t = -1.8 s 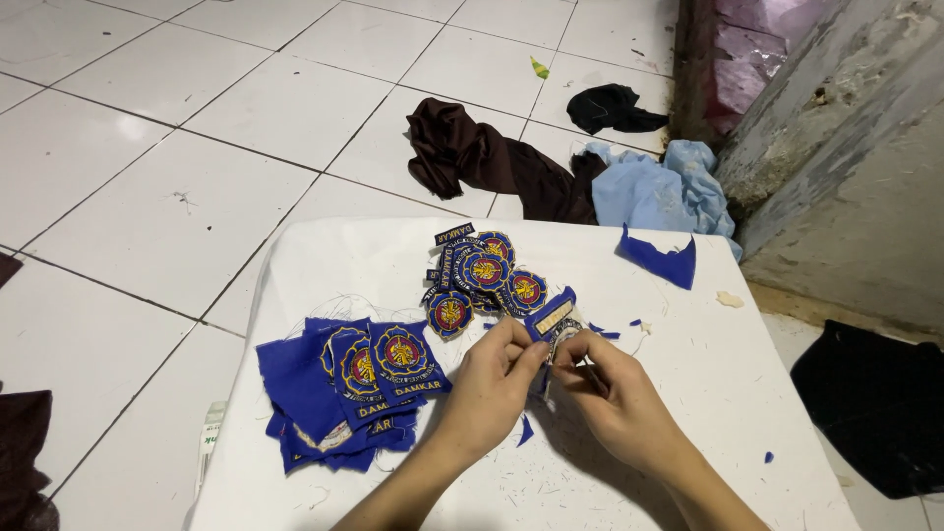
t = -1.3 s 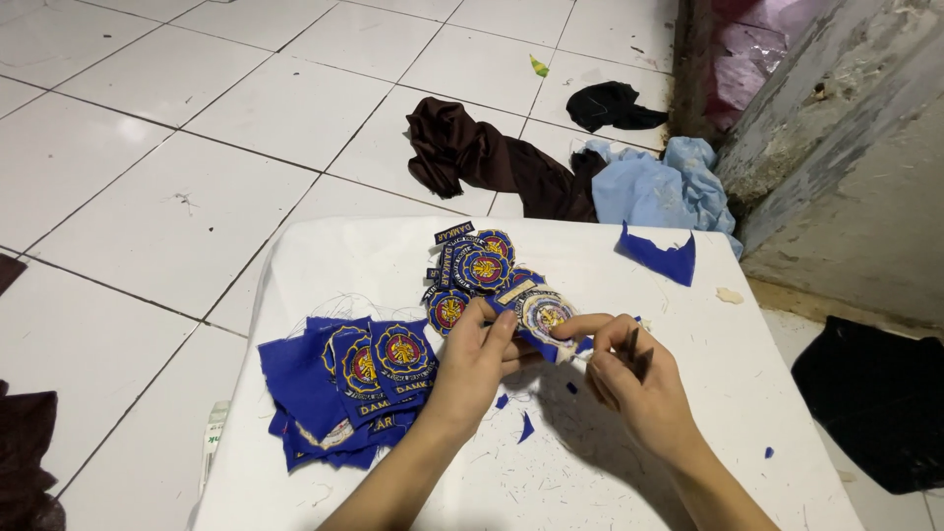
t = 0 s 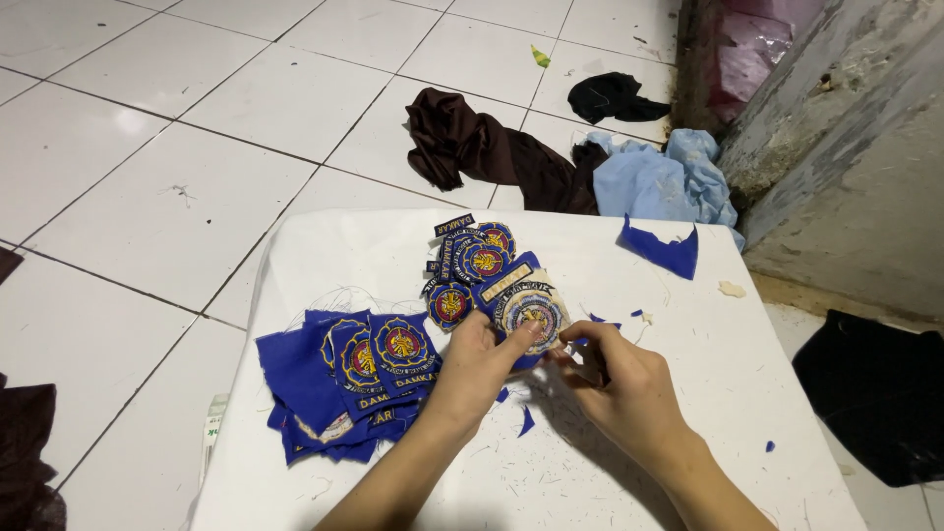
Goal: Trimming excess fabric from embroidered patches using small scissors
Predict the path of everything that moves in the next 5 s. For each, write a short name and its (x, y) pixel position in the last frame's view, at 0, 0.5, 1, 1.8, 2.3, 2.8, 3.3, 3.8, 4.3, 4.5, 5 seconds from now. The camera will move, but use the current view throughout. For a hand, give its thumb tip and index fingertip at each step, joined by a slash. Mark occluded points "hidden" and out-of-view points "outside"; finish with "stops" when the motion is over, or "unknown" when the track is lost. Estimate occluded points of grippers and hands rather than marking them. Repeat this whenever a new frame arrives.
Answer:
blue embroidered patch: (524, 310) (528, 312) (533, 313) (538, 386) (534, 400) (531, 371) (534, 391) (532, 342) (538, 328) (550, 343) (563, 395)
small thread snips: (597, 361) (586, 371) (586, 372) (592, 368) (565, 415) (577, 369) (565, 401) (648, 326) (606, 354) (616, 352) (619, 346)
left hand: (536, 324)/(526, 313) (549, 341)/(546, 320) (549, 348)/(543, 327) (561, 350)/(542, 364) (539, 332)/(521, 366) (548, 328)/(529, 356) (543, 327)/(523, 359) (513, 276)/(507, 292) (538, 317)/(552, 310) (561, 343)/(566, 329) (559, 342)/(557, 347)
right hand: (557, 367)/(568, 338) (586, 377)/(568, 353) (571, 378)/(575, 363) (563, 371)/(572, 360) (549, 384)/(554, 374) (565, 366)/(568, 359) (553, 384)/(550, 369) (624, 305)/(611, 293) (571, 327)/(556, 358) (582, 326)/(569, 357) (575, 342)/(576, 341)

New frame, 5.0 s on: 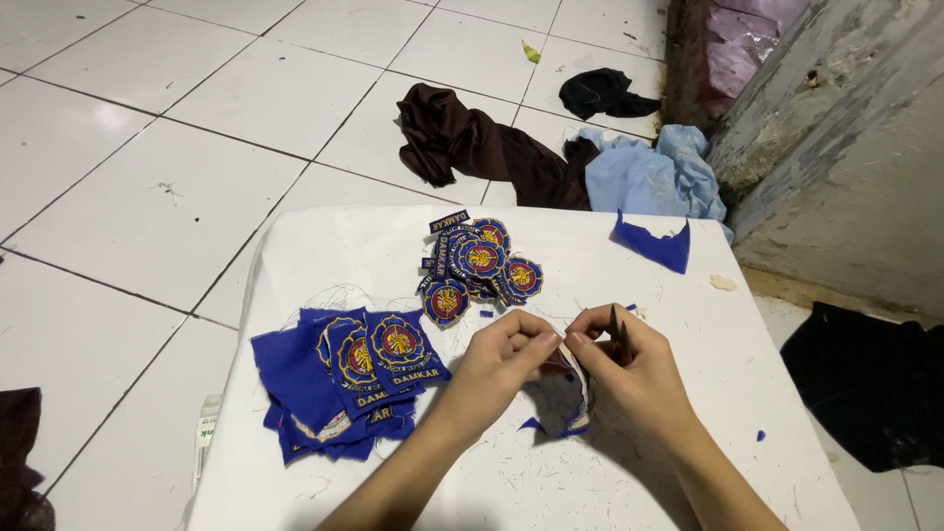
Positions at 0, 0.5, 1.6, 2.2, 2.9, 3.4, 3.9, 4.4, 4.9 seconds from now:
blue embroidered patch: (561, 389) (553, 366) (553, 340) (553, 345) (562, 339) (561, 337) (501, 281) (545, 319) (566, 323)
small thread snips: (615, 341) (620, 346) (608, 348) (614, 347) (604, 355) (613, 365) (572, 398) (602, 370) (589, 363)
left hand: (556, 337)/(554, 343) (556, 344)/(561, 348) (571, 361)/(558, 358) (571, 355)/(559, 341) (553, 345)/(556, 346) (537, 323)/(530, 332) (461, 275)/(464, 282) (517, 314)/(518, 317) (561, 343)/(559, 335)
right hand: (572, 337)/(572, 337) (571, 338)/(584, 342) (569, 337)/(569, 353) (572, 340)/(578, 357) (555, 350)/(570, 373) (574, 354)/(570, 376) (554, 411)/(561, 414) (571, 366)/(573, 371) (567, 363)/(579, 379)

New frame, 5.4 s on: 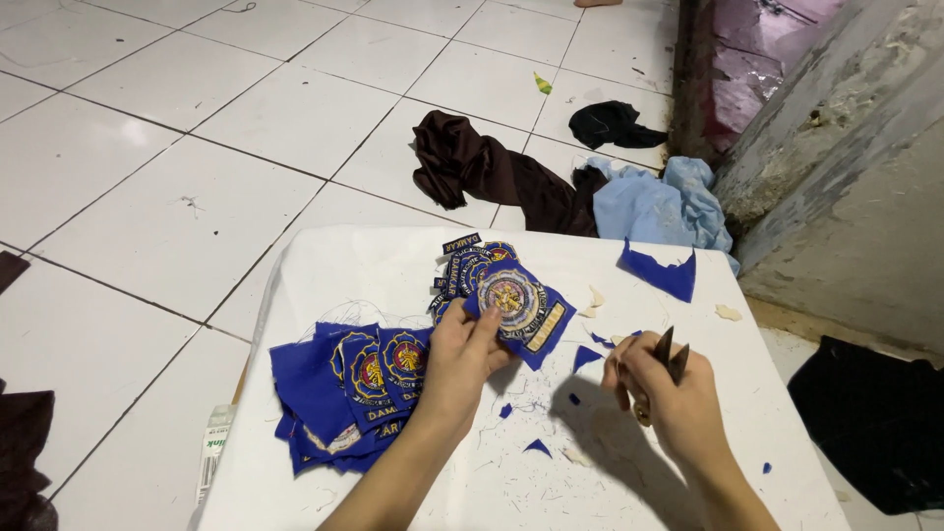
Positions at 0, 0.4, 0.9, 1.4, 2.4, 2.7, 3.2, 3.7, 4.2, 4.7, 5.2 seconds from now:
blue embroidered patch: (515, 307) (524, 316) (540, 380) (518, 365) (527, 385) (526, 386) (528, 392) (529, 397) (528, 401) stops
small thread snips: (661, 369) (642, 346) (627, 366) (616, 366) (588, 389) (589, 391) (587, 392) (587, 397) (586, 397) stops
left hand: (496, 307)/(499, 304) (527, 328)/(520, 303) (537, 337)/(534, 355) (531, 339)/(532, 340) (541, 361)/(549, 361) (541, 360)/(549, 360) (548, 366)/(551, 367) (550, 376)/(554, 377) stops
right hand: (624, 352)/(610, 383) (609, 332)/(595, 314) (585, 363)/(577, 356) (589, 379)/(596, 377) (571, 404)/(616, 414) (572, 406)/(614, 416) (567, 406)/(592, 418) stops

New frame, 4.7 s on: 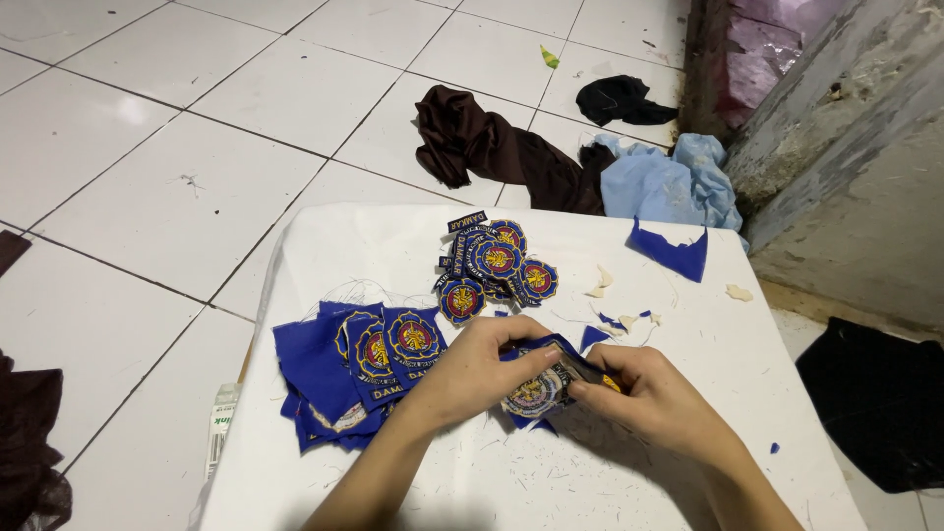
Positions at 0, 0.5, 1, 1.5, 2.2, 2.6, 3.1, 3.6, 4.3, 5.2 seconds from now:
blue embroidered patch: (535, 382) (536, 385) (536, 393) (540, 377) (541, 377) (556, 364) (525, 308) (523, 309) (500, 293) (510, 297)
small thread snips: (592, 375) (588, 375) (587, 372) (616, 331) (611, 341) (630, 332) (606, 331) (618, 345) (589, 349) (588, 347)
left hand: (559, 353)/(561, 358) (560, 356)/(563, 360) (559, 366)/(565, 364) (554, 339)/(561, 341) (559, 338)/(547, 341) (575, 368)/(585, 331) (544, 318)/(550, 312) (541, 315)/(539, 298) (522, 296)/(521, 284) (529, 303)/(517, 287)
right hand: (573, 387)/(604, 400) (570, 387)/(601, 398) (567, 390)/(597, 399) (602, 344)/(617, 365) (575, 349)/(578, 345) (596, 338)/(592, 324) (591, 346)/(594, 358) (580, 357)/(599, 346) (553, 384)/(574, 326) (575, 354)/(589, 368)

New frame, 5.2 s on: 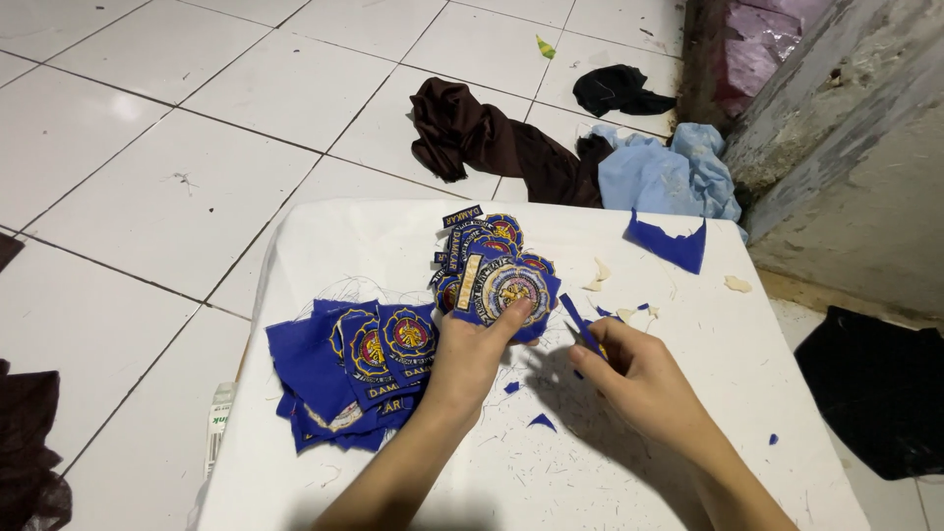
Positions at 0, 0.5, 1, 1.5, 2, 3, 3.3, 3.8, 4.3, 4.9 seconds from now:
blue embroidered patch: (507, 294) (524, 306) (527, 311) (529, 312) (530, 313) (535, 316) stops
left hand: (527, 299)/(515, 283) (547, 315)/(543, 294) (549, 316)/(551, 294) (550, 319)/(544, 289) (551, 320)/(550, 297) (556, 325)/(554, 302) (558, 327)/(559, 309) (562, 331)/(561, 314) (560, 333)/(560, 321) (561, 330)/(560, 309)
right hand: (574, 349)/(588, 363) (565, 352)/(598, 379) (571, 354)/(586, 382) (570, 350)/(583, 381) (567, 347)/(584, 380) (573, 345)/(585, 385) (576, 346)/(585, 384) (581, 350)/(591, 386) stops

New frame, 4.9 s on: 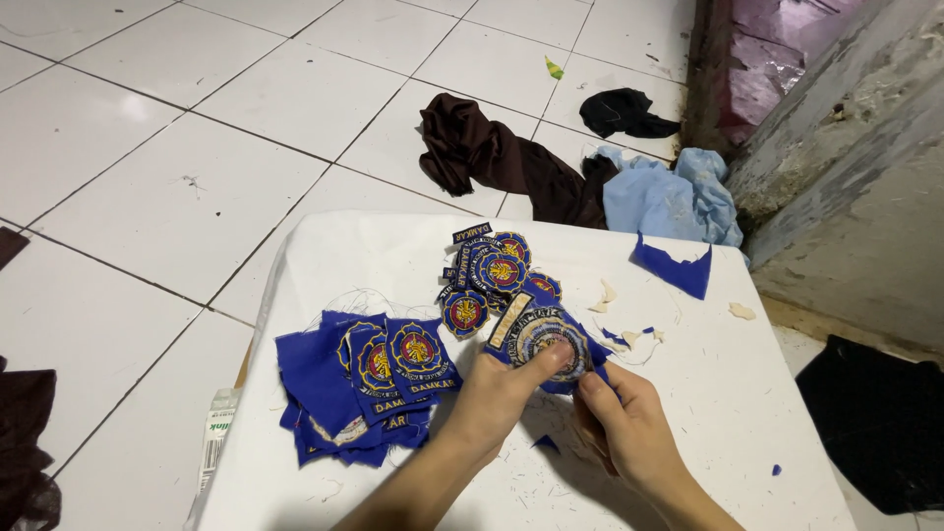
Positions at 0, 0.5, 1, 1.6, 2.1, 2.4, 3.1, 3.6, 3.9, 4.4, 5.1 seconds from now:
blue embroidered patch: (543, 341) (544, 341) (545, 343) (523, 329) (526, 327) (530, 333) (539, 340) (538, 335) (538, 335) (541, 346) (541, 346)
small thread snips: (594, 373) (595, 372) (598, 364) (605, 354) (610, 344) (604, 368) (596, 370) (593, 365) (588, 365) (589, 369) (580, 367)
left hand: (565, 350)/(564, 329) (567, 352)/(567, 335) (571, 356)/(569, 333) (549, 333)/(547, 310) (547, 334)/(547, 337) (556, 343)/(556, 335) (565, 354)/(562, 353) (564, 348)/(563, 331) (556, 343)/(553, 305) (564, 351)/(559, 313) (561, 343)/(560, 357)
right hand: (586, 374)/(593, 413) (582, 373)/(591, 412) (585, 371)/(583, 397) (588, 363)/(610, 384) (601, 359)/(610, 335) (593, 377)/(598, 395) (593, 376)/(624, 415) (586, 374)/(615, 405) (585, 369)/(607, 409) (587, 373)/(613, 410) (581, 366)/(592, 412)

